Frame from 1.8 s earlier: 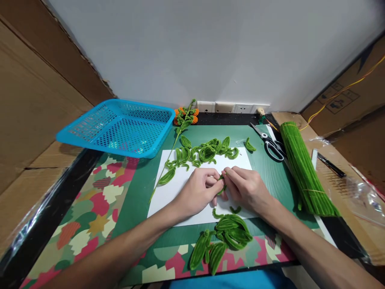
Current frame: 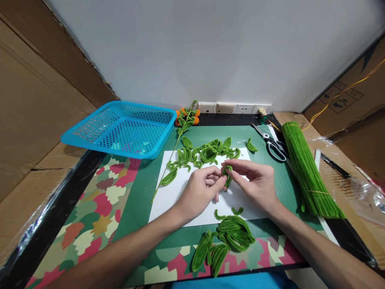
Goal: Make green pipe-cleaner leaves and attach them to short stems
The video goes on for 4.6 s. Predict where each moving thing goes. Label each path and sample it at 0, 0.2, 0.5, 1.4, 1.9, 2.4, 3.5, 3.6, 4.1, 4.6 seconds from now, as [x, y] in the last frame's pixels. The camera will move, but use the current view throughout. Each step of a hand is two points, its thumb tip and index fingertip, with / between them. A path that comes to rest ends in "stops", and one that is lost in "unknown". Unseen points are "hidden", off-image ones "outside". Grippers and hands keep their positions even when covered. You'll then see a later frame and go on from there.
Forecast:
green pipe-cleaner leaf: [227, 176] [226, 178] [226, 177] [226, 176] [228, 176] [225, 172] [223, 172] [224, 172] [228, 174] [227, 168]
left hand: [230, 179]/[227, 185] [226, 180]/[222, 185] [225, 180]/[223, 184] [224, 179]/[220, 185] [221, 182]/[218, 188] [222, 177]/[223, 176] [225, 173]/[220, 169] [224, 174]/[220, 169] [228, 177]/[222, 188] [225, 172]/[223, 168]
right hand: [229, 172]/[224, 163] [231, 173]/[223, 167] [229, 173]/[222, 166] [231, 174]/[222, 168] [228, 179]/[221, 173] [227, 175]/[224, 173] [229, 172]/[224, 170] [229, 173]/[224, 170] [231, 175]/[226, 169] [230, 166]/[230, 167]

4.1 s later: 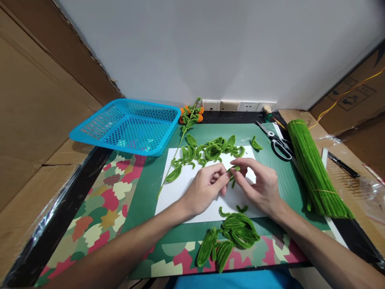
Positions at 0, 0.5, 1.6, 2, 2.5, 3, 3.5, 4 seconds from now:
left hand: [232, 174]/[226, 185] [230, 169]/[228, 165] [228, 166]/[230, 159] [232, 174]/[233, 164] [228, 172]/[231, 170] [232, 175]/[229, 162] [230, 172]/[228, 172] [232, 174]/[230, 162]
right hand: [236, 172]/[231, 166] [235, 163]/[235, 164] [241, 163]/[232, 159] [240, 164]/[234, 158] [240, 166]/[232, 163] [241, 164]/[233, 160] [235, 166]/[229, 167] [238, 163]/[235, 158]

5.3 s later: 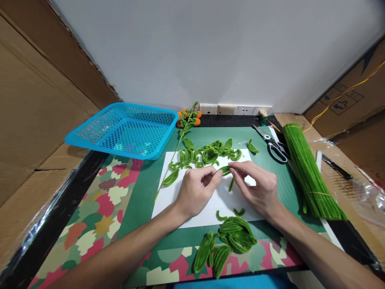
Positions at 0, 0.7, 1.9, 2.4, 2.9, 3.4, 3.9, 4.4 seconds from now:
left hand: [223, 172]/[217, 188] [224, 177]/[219, 197] [226, 177]/[222, 199] [225, 174]/[223, 192] [223, 171]/[221, 190] [228, 176]/[224, 194] [226, 174]/[223, 191] [221, 167]/[219, 164]
right hand: [235, 172]/[227, 167] [233, 175]/[224, 166] [236, 175]/[225, 164] [239, 176]/[226, 163] [235, 173]/[225, 159] [237, 174]/[226, 167] [236, 172]/[225, 165] [233, 175]/[222, 166]

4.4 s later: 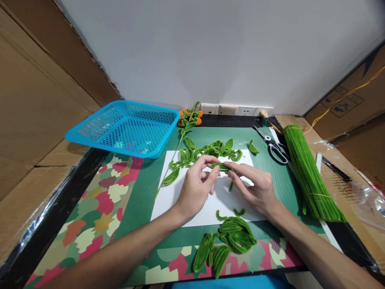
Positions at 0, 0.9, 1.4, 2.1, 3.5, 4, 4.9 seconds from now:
green pipe-cleaner leaf: [220, 167] [214, 159] [214, 159] [214, 159] hidden hidden hidden
short green pipe-cleaner stem: [231, 185] [227, 176] [228, 181] [221, 176] [228, 181] [229, 176] [229, 170]
left hand: [221, 167]/[219, 164] [210, 162]/[209, 161] [225, 171]/[224, 170] [229, 176]/[231, 166] [239, 195]/[232, 161] [235, 184]/[229, 161] [229, 172]/[229, 165]
right hand: [233, 175]/[222, 166] [234, 173]/[235, 177] [233, 178]/[223, 180] [226, 180]/[221, 171] [228, 185]/[225, 176] [229, 181]/[229, 178] [233, 176]/[232, 180]

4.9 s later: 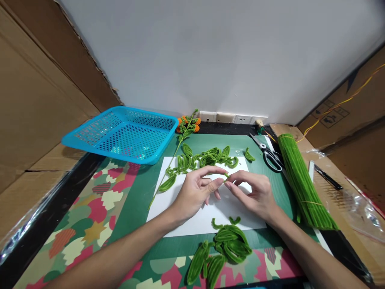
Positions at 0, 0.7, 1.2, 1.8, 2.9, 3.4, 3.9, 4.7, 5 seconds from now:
left hand: [226, 180]/[227, 173] [226, 181]/[223, 181] [228, 180]/[222, 180] [229, 186]/[220, 174] [227, 183]/[225, 183] [226, 179]/[224, 184] stops

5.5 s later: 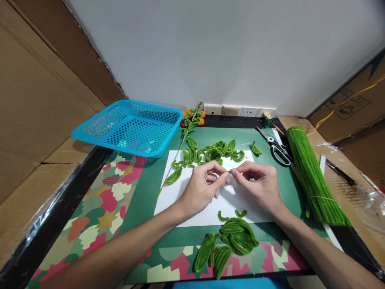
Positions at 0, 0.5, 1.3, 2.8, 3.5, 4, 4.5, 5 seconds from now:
right hand: [232, 172]/[233, 178] [232, 176]/[229, 178] [235, 174]/[232, 174] [234, 173]/[231, 176] [233, 175]/[230, 181] [238, 173]/[233, 170] [238, 176]/[232, 175] [236, 177]/[232, 181]

